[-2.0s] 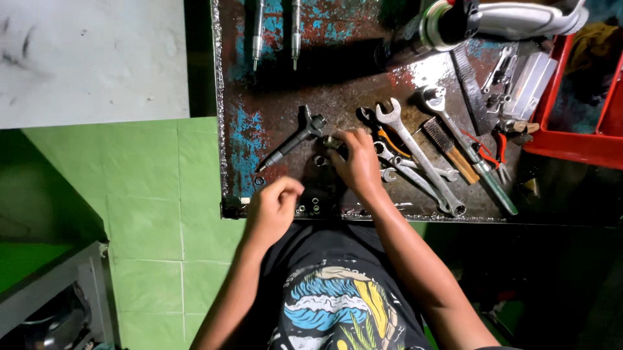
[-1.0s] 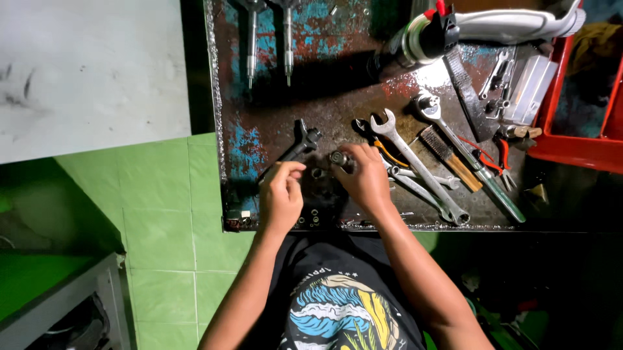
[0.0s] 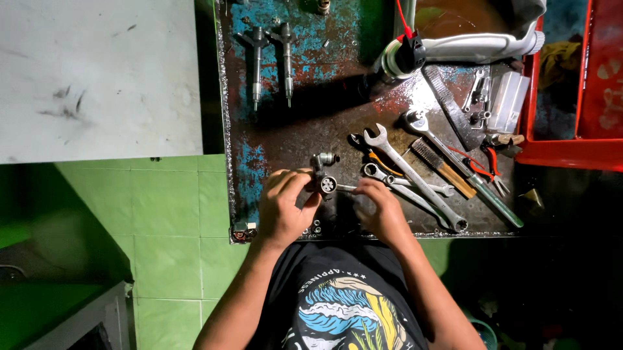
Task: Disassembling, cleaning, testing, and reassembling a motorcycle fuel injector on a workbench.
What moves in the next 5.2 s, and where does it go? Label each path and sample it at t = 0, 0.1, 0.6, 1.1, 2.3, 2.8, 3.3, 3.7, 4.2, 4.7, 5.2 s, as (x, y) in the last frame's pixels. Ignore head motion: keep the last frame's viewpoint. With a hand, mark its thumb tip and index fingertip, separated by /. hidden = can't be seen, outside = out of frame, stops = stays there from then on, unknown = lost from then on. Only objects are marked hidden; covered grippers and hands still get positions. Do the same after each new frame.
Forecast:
small cylindrical metal injector solenoid: (328, 158) (328, 158) (326, 153) (324, 148) (288, 138) (281, 143) (310, 126) stops
dark fuel injector body: (322, 183) (323, 185) (294, 156) (287, 156) (289, 180) (289, 180) (289, 180) (297, 155) (313, 167) (336, 177) (450, 191)
spray can with red straw: (391, 66) (391, 66) (391, 66) (391, 66) outside outside stops
left hand: (317, 193)/(313, 183) (317, 196)/(312, 187) (295, 169)/(288, 167) (297, 171)/(291, 167) (294, 151)/(290, 139) (290, 149)/(284, 137) (314, 134)/(312, 119) (304, 171)/(289, 166) (312, 178)/(307, 173) (340, 187)/(340, 196) (430, 197)/(427, 198)
right hand: (356, 213)/(353, 193) (355, 205)/(359, 200) (329, 162)/(327, 144) (321, 156)/(329, 138) outside (378, 88)/(381, 73) (341, 195)/(345, 190) (363, 177)/(372, 176) (349, 191)/(356, 185) (433, 200)/(433, 169) outside

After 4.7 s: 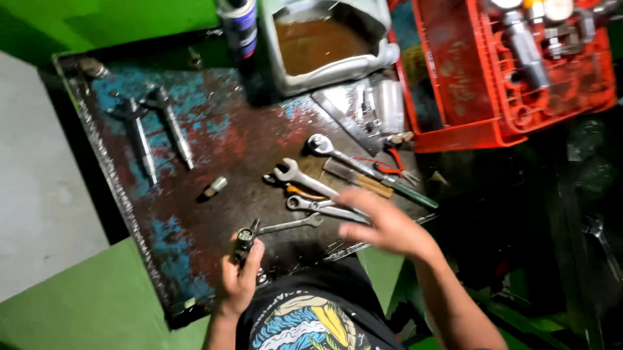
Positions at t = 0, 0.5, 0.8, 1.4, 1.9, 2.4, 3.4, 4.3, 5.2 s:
small cylindrical metal injector solenoid: (215, 187) (215, 187) (215, 187) (215, 187) (215, 187) (215, 187) (215, 187) (215, 187) (269, 243)
dark fuel injector body: (244, 243) (339, 224) (410, 211) (487, 202) (480, 212) (466, 209) (422, 215) (192, 237) (196, 243)
digital dial indicator with yellow adapter: (532, 8) (532, 8) (532, 8) (604, 100) (600, 133) (584, 137) (514, 138) (373, 176) outside
left hand: (257, 245)/(261, 252) (341, 229)/(340, 229) (407, 218)/(401, 191) (498, 201)/(488, 173) (498, 209)/(494, 186) (485, 204)/(481, 186) (450, 211)/(442, 196) (212, 246)/(206, 224) (279, 248)/(271, 236)
right hand: (343, 233)/(336, 201) (565, 40)/(558, 34) outside (582, 125)/(546, 124) (571, 166)/(538, 171) (553, 176)/(522, 181) (494, 184)/(466, 167) (363, 200)/(364, 195) (514, 13)/(530, 14)

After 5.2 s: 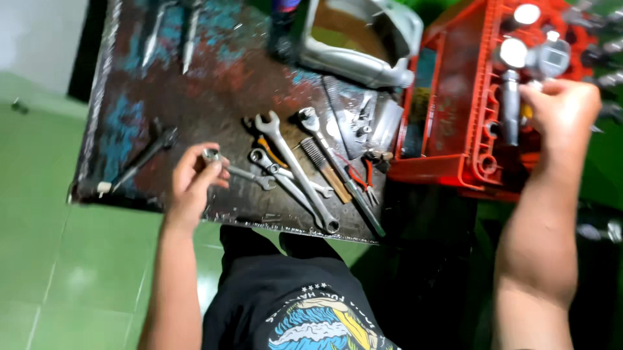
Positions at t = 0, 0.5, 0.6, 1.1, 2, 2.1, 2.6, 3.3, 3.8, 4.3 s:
small cylindrical metal injector solenoid: (210, 156) (179, 270) (161, 289) (152, 329) (133, 340) (128, 345) (167, 148) (117, 132) (118, 120) (119, 108)
wire basket of shim washers: hidden hidden hidden (242, 185) (231, 284) (229, 269) (224, 123) (200, 103) stops
left hand: (216, 165)/(216, 151) (194, 271)/(185, 256) (178, 291)/(166, 277) (162, 323)/(153, 316) (156, 324)/(151, 323) (152, 325)/(147, 327) (168, 150)/(158, 145) (133, 128)/(124, 124) (181, 118)/(183, 112) (139, 100)/(135, 95)
right hand: (516, 87)/(528, 94) (414, 134)/(412, 118) (352, 192)/(343, 173) (251, 196)/(252, 197) (262, 270)/(264, 272) (264, 259)/(265, 262) (245, 149)/(252, 149) (229, 122)/(243, 129) (195, 100)/(201, 99) (213, 85)/(210, 88)

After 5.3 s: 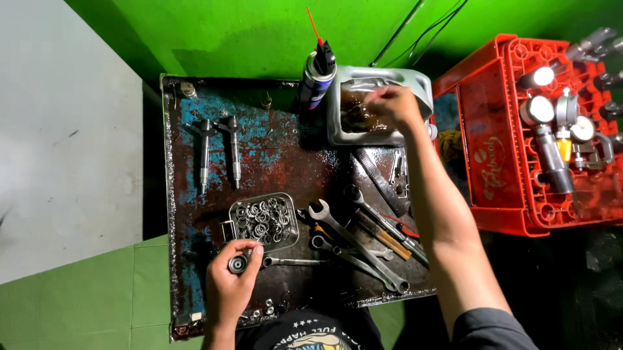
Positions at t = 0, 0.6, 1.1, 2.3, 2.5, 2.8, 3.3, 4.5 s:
small cylindrical metal injector solenoid: (237, 263) (277, 272) (351, 272) (462, 271) (466, 275) (464, 269) (516, 260) (567, 282)
digital dial indicator with yellow adapter: (566, 119) (566, 119) (566, 119) (566, 119) (566, 119) (562, 116) outside outside
small metal shim ring: hidden (340, 205) (361, 255) hidden hidden hidden hidden hidden
left hand: (261, 252)/(261, 250) (294, 265)/(296, 258) (359, 280)/(367, 258) (472, 280)/(476, 255) (477, 282)/(477, 260) (478, 274)/(477, 255) (533, 269)/(531, 261) (589, 291)/(583, 282)
right hand: (374, 108)/(373, 111) (355, 183)/(340, 193) (370, 268)/(373, 235) (595, 182)/(602, 178) outside/(614, 132) (560, 142)/(565, 160) outside outside/(617, 266)

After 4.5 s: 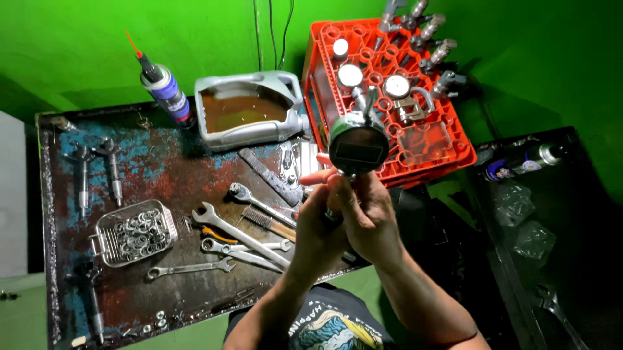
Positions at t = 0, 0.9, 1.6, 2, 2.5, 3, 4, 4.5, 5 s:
small cylindrical metal injector solenoid: (333, 210) (316, 213) (216, 257) (167, 291) (148, 299) (128, 307) stops
digital dial indicator with yellow adapter: (357, 148) (389, 149) (389, 75) (393, 84) hidden hidden hidden hidden hidden
analog dial thickness gauge: (406, 98) (406, 98) (411, 102) (413, 104) (388, 131) (361, 161) (197, 282) (155, 243) (137, 236)
small metal shim ring: hidden hidden hidden hidden hidden hidden hidden (125, 244) (111, 260)
left hand: (358, 215)/(349, 207) (351, 214)/(337, 209) (248, 253)/(245, 250) (186, 278)/(197, 274) (181, 273)/(177, 279) (156, 282)/(155, 281) (166, 230)/(166, 231) (121, 250)/(123, 239) (106, 262)/(112, 255)
right hand: (337, 177)/(325, 176) (368, 167)/(347, 171) (376, 95)/(391, 105) (435, 91)/(438, 94) unknown

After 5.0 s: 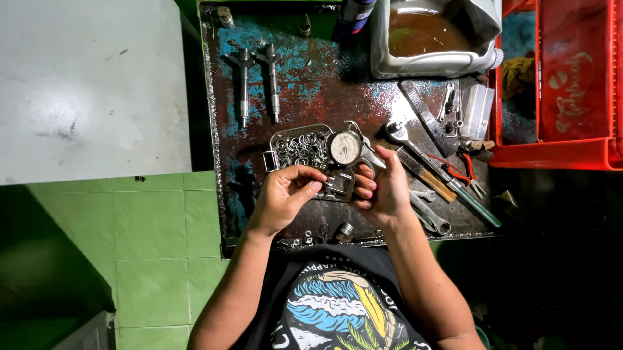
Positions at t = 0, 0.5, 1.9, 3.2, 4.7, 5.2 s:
analog dial thickness gauge: (349, 161) (348, 162) (360, 157) (368, 156) (351, 154) (350, 157)
small metal shim ring: (325, 182) (330, 187) (327, 168) (293, 144) hidden hidden
left hand: (322, 183)/(325, 177) (328, 189)/(330, 180) (324, 171)/(324, 163) (292, 151)/(294, 147) (317, 174)/(319, 166) (326, 177)/(327, 171)
right hand: (379, 145)/(372, 173) (394, 137)/(372, 172) (395, 141)/(381, 170) (411, 141)/(390, 172) (383, 139)/(373, 168) (387, 140)/(374, 169)

